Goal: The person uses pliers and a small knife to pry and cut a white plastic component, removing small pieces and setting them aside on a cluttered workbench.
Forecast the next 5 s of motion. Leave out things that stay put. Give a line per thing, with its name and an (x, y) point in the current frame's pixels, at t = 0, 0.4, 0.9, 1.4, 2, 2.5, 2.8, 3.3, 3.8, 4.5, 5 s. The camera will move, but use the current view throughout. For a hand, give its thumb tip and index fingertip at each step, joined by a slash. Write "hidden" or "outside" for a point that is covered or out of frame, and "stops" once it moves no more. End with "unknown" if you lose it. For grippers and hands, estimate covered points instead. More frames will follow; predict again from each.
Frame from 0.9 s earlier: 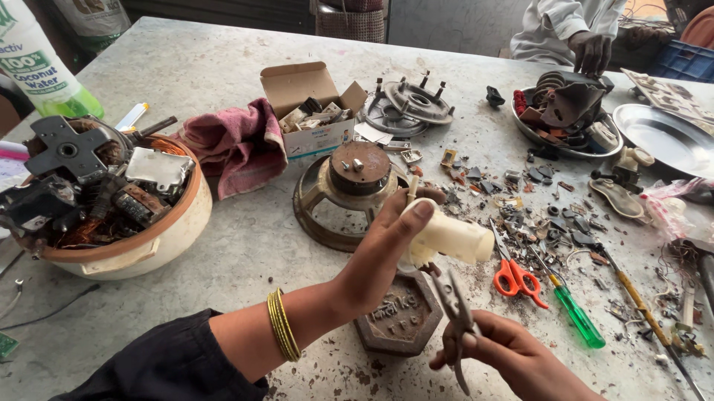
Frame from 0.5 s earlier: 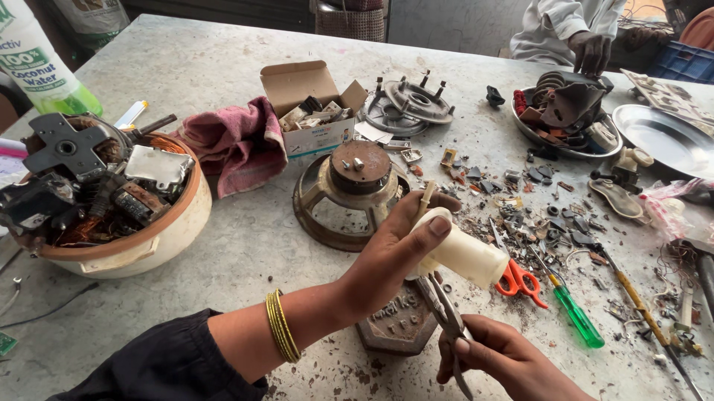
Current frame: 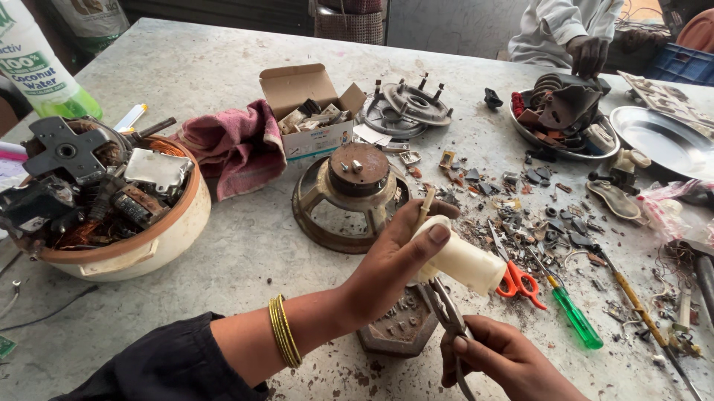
white plastic component: (455, 257) (463, 273) (457, 265) (453, 263) (457, 281) (452, 288) (446, 273) (427, 232) (434, 198) (462, 282) (513, 310)
metal pliers: (453, 321) (455, 324) (454, 323) (454, 321) (444, 332) (448, 352) (453, 348) (484, 311) (476, 296) (459, 287) (446, 280)
left hand: (439, 230)/(454, 215) (455, 255)/(464, 221) (443, 230)/(462, 223) (432, 226)/(458, 221) (434, 234)/(462, 239) (434, 226)/(475, 262) (430, 214)/(479, 260) (396, 195)/(449, 226) (432, 216)/(422, 179) (477, 331)/(493, 243) outside/(486, 314)
right hand: (463, 342)/(442, 330) (460, 345)/(454, 357) (460, 346)/(447, 353) (460, 336)/(452, 347) (449, 346)/(445, 373) (458, 363)/(453, 393) (473, 363)/(468, 379) (479, 327)/(461, 330) (466, 318)/(469, 307) (461, 317)/(475, 270) (498, 345)/(512, 306)

